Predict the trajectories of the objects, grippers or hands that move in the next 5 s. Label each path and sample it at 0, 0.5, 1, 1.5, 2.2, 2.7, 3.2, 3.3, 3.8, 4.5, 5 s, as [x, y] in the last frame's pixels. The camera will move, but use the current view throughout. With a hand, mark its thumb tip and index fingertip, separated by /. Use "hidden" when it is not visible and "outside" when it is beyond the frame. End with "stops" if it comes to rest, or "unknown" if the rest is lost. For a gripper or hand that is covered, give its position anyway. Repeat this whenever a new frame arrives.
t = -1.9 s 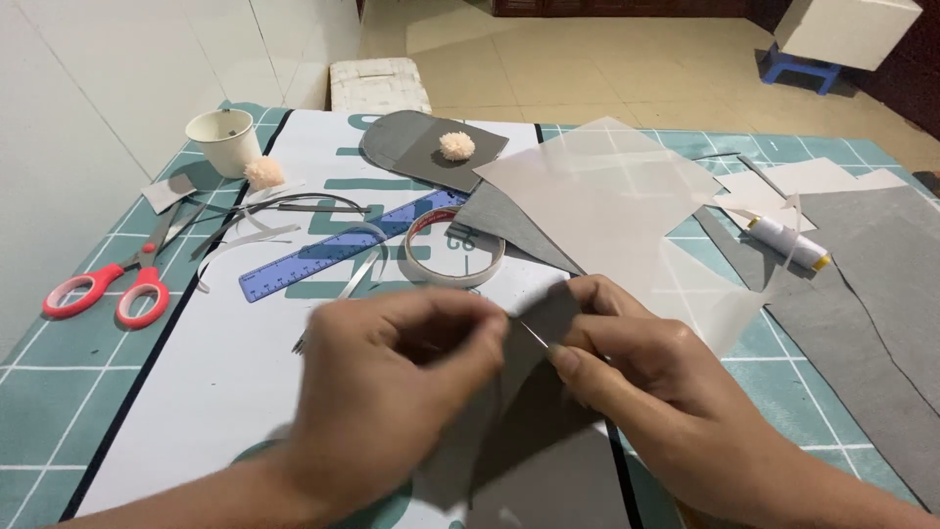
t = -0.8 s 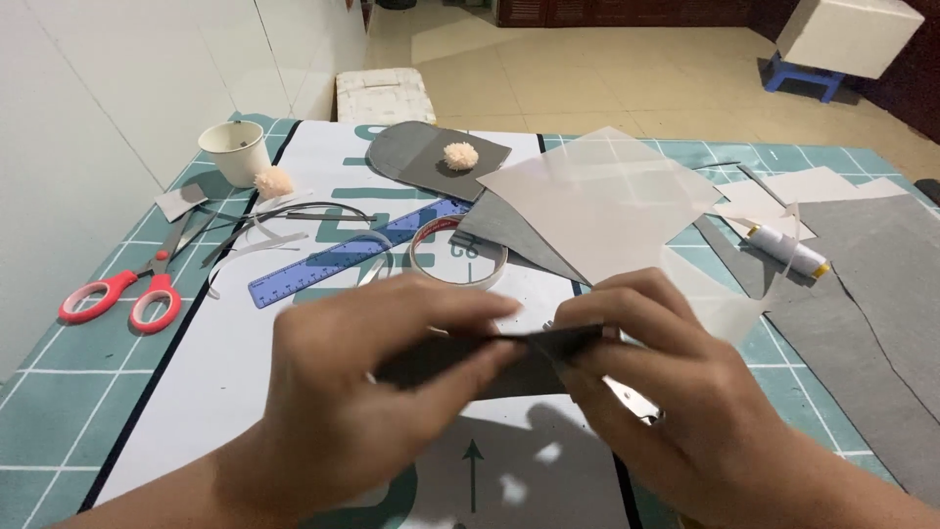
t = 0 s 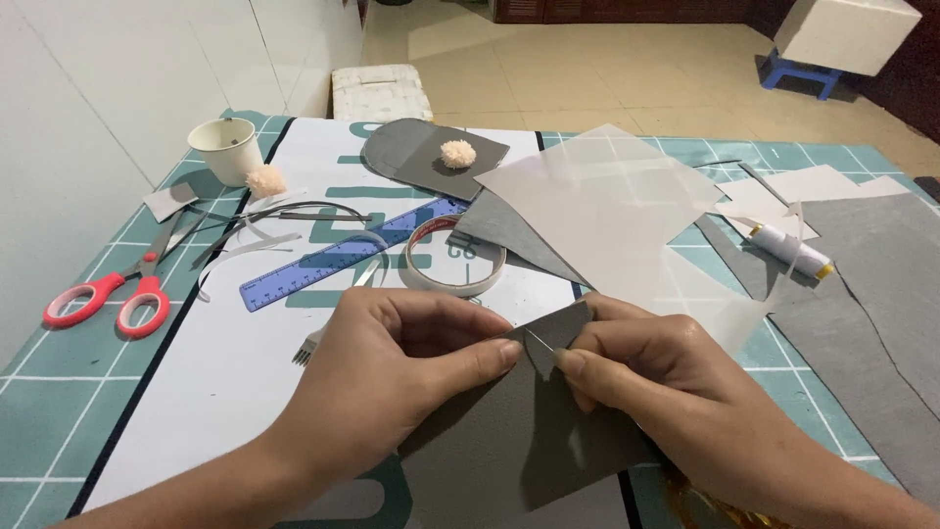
dark gray rectangular leather piece: [514, 438] [514, 438] [512, 437] [516, 439] [525, 442] stops
sewing needle: [540, 342] [540, 345] [544, 346] [547, 351] [557, 358] [558, 365] [555, 372] [554, 371] [536, 361] stops
left hand: [517, 350]/[516, 343] [518, 352]/[517, 345] [522, 356]/[520, 347] [525, 361]/[523, 349] [518, 366]/[526, 351] [518, 374]/[524, 357] [537, 334]/[540, 315] [537, 329]/[541, 310] [511, 362]/[517, 350] [516, 370]/[522, 365] [513, 363]/[516, 359]
right hand: [561, 352]/[590, 421] [559, 354]/[588, 422] [565, 356]/[598, 424] [563, 361]/[598, 426] [573, 353]/[611, 419] [577, 371]/[619, 430] [569, 372]/[603, 432] [567, 371]/[598, 434] [555, 372]/[575, 440] [554, 366]/[586, 431] [557, 358]/[595, 423]

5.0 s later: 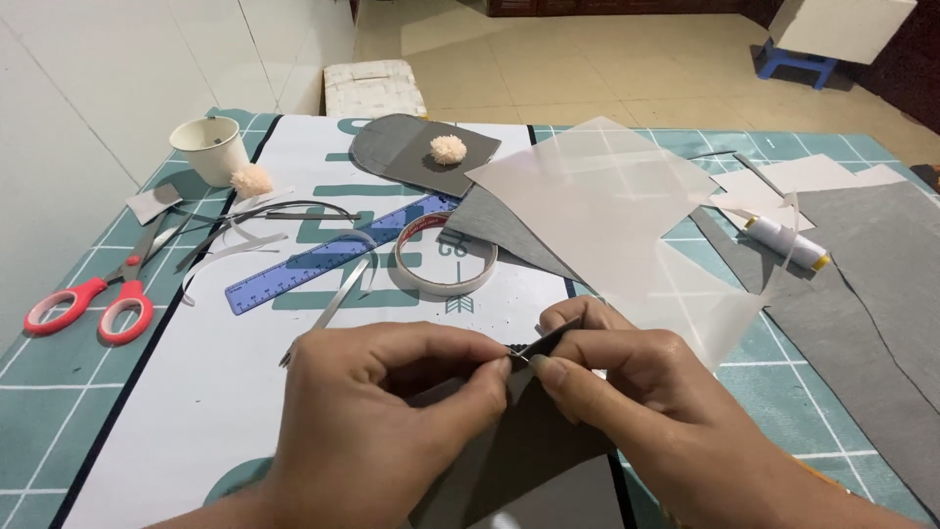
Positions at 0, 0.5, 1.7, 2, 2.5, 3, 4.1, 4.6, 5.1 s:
dark gray rectangular leather piece: [517, 444] [501, 437] [503, 440] [505, 439] [509, 440] [511, 432] [499, 413] [513, 434] [516, 435]
sewing needle: [521, 356] [530, 349] [526, 346] [525, 346] [526, 345] [522, 357] [536, 341] [531, 348] [531, 352]
left hand: [500, 365]/[504, 361] [498, 343]/[502, 337] [518, 372]/[505, 345] [520, 375]/[510, 348] [511, 361]/[511, 346] [499, 380]/[500, 359] [494, 335]/[494, 332] [527, 379]/[523, 352] [531, 387]/[521, 357]
right hand: [547, 358]/[586, 425] [549, 359]/[580, 426] [542, 358]/[565, 426] [544, 358]/[567, 424] [541, 357]/[564, 423] [540, 361]/[529, 415] [552, 342]/[581, 421] [548, 350]/[565, 426] [545, 354]/[565, 430]

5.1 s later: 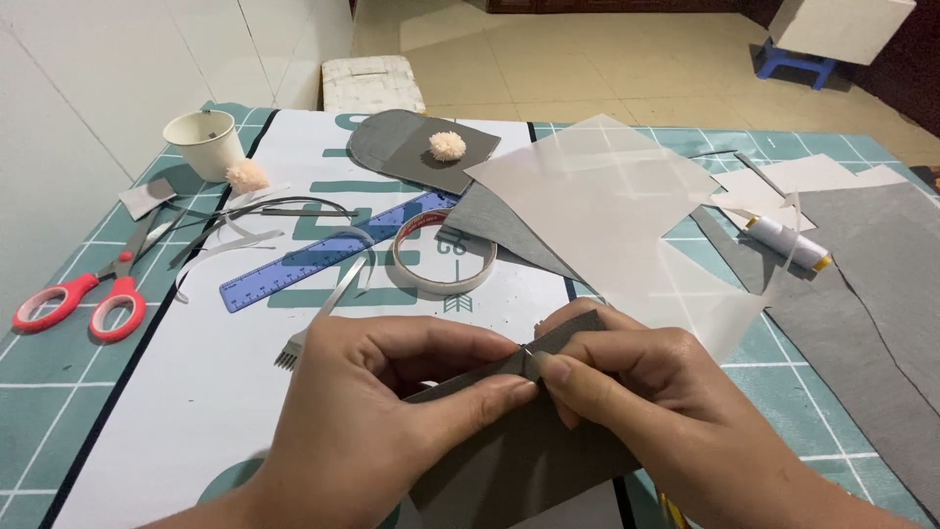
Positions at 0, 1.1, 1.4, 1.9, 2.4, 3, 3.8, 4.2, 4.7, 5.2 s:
dark gray rectangular leather piece: [514, 438] [520, 440] [526, 442] [497, 420] [499, 431] [505, 434] [506, 430] [514, 439] [524, 443] [527, 454]
left hand: [530, 388]/[520, 358] [511, 372]/[520, 359] [514, 379]/[530, 363] [497, 356]/[498, 343] [504, 349]/[501, 349] [506, 353]/[505, 341] [506, 359]/[506, 355] [497, 370]/[498, 365] [517, 387]/[516, 369] [520, 415]/[517, 398]
right hand: [545, 355]/[564, 432] [542, 357]/[572, 431] [540, 352]/[571, 424] [536, 369]/[539, 428] [548, 361]/[566, 423] [545, 360]/[570, 421] [535, 365]/[552, 427] [532, 365]/[559, 427] [528, 362]/[534, 417] [550, 334]/[528, 422]

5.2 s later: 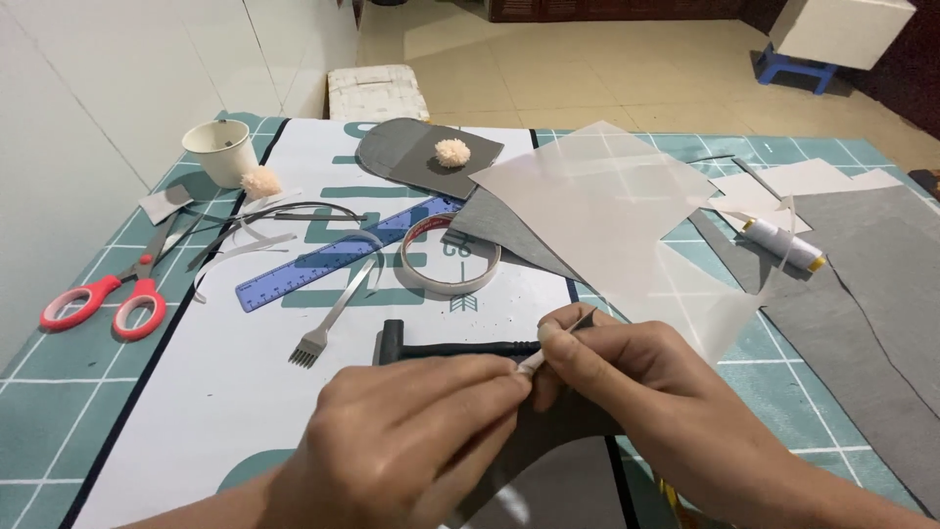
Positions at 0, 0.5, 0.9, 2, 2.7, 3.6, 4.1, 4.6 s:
dark gray rectangular leather piece: [529, 441] [537, 454] [536, 463] [514, 421] [517, 427] [517, 428] [524, 430] [505, 395]
sewing needle: hidden hidden hidden [544, 343] [536, 360] [526, 361] [523, 362] [520, 340]
left hand: [522, 402]/[519, 386] [514, 465]/[524, 404] [539, 491]/[533, 410] [507, 350]/[520, 322] [514, 364]/[522, 354] [507, 372]/[512, 357] [515, 387]/[512, 378] [505, 359]/[507, 342]
right hand: [550, 329]/[529, 414] [542, 393]/[504, 408] [532, 399]/[494, 415] [543, 353]/[535, 404] [535, 372]/[530, 419] [533, 369]/[549, 430] [535, 361]/[547, 427] [533, 353]/[519, 419]

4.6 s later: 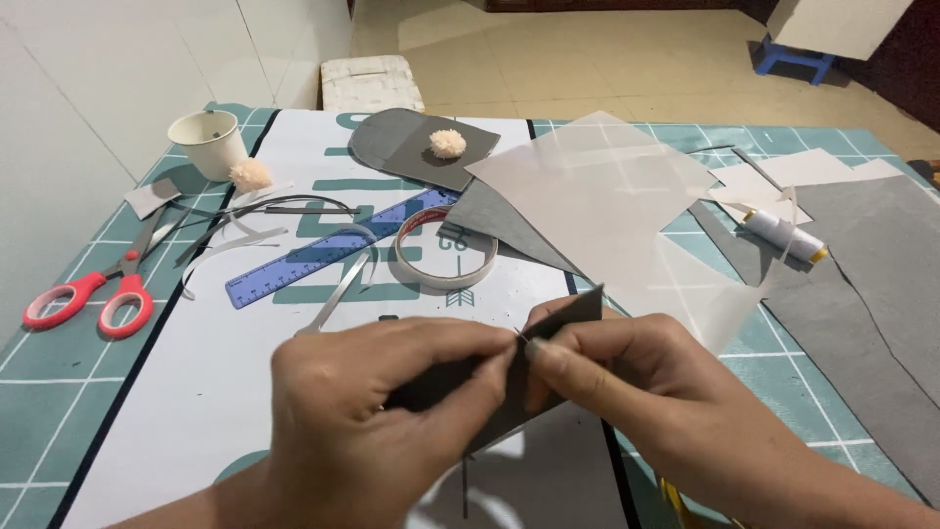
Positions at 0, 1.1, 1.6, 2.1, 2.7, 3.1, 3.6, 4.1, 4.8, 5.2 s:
dark gray rectangular leather piece: [507, 394] [501, 395] [506, 413] [510, 420] [513, 425] [513, 423] [508, 411] [529, 418] [507, 406] [511, 405]
sewing needle: [521, 336] [530, 335] [537, 329] [531, 343] [530, 345] [528, 343] [520, 342] [524, 335] [530, 325] [532, 320]
left hand: [506, 357]/[508, 339] [501, 337]/[505, 333] [504, 331]/[516, 321] [510, 341]/[515, 342] [508, 345]/[510, 346] [510, 347]/[512, 349] [496, 357]/[505, 348] [519, 395]/[521, 371] [510, 331]/[510, 326] [510, 333]/[509, 324]
right hand: [534, 350]/[521, 418] [548, 344]/[579, 405] [548, 340]/[576, 413] [539, 348]/[563, 423] [536, 349]/[561, 422] [539, 347]/[572, 423] [533, 347]/[574, 414] [527, 350]/[543, 416] [541, 332]/[566, 407] [538, 328]/[560, 403]

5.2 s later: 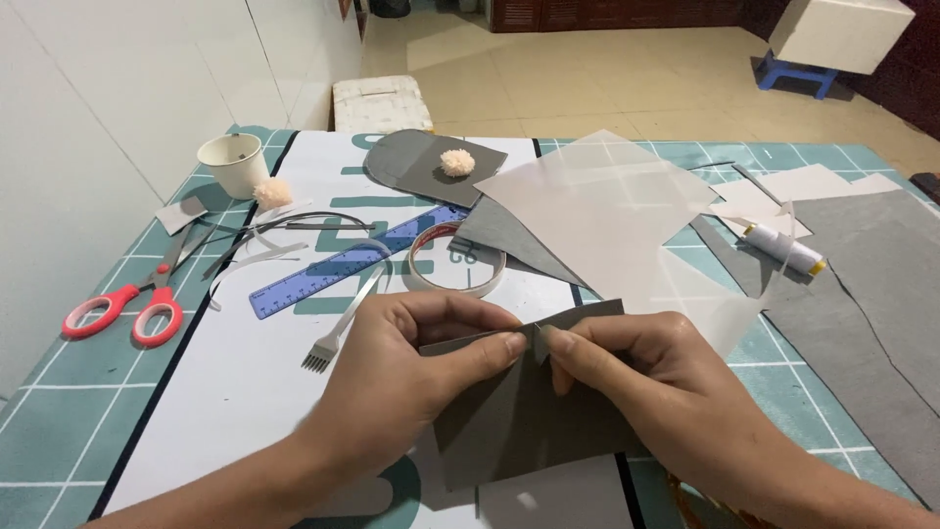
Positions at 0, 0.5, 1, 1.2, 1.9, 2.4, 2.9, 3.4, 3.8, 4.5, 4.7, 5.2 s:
dark gray rectangular leather piece: [521, 408] [526, 410] [531, 411] [532, 417] [529, 419] [524, 432] [525, 430] [524, 431] [526, 435] [531, 414] [537, 409] [537, 404]
sewing needle: [540, 328] [539, 332] [540, 336] [541, 339] hidden hidden [546, 353] [543, 355] [541, 356] [536, 351] [537, 347] hidden
left hand: [521, 339]/[520, 331] [525, 348]/[521, 334] [532, 357]/[522, 334] [530, 362]/[520, 336] [516, 356]/[513, 331] [521, 363]/[516, 354] [534, 340]/[529, 324] [542, 325]/[542, 309] [517, 374]/[522, 360] [517, 374]/[520, 355] [517, 374]/[520, 353] [523, 373]/[530, 355]
right hand: [547, 335]/[568, 407] [546, 336]/[564, 407] [549, 340]/[563, 411] [547, 340]/[569, 412] [596, 294]/[590, 353] [580, 305]/[567, 340] [560, 329]/[550, 353] [559, 341]/[543, 365] [561, 353]/[540, 376] [561, 339]/[541, 365] [561, 339]/[538, 359] [550, 346]/[521, 357]

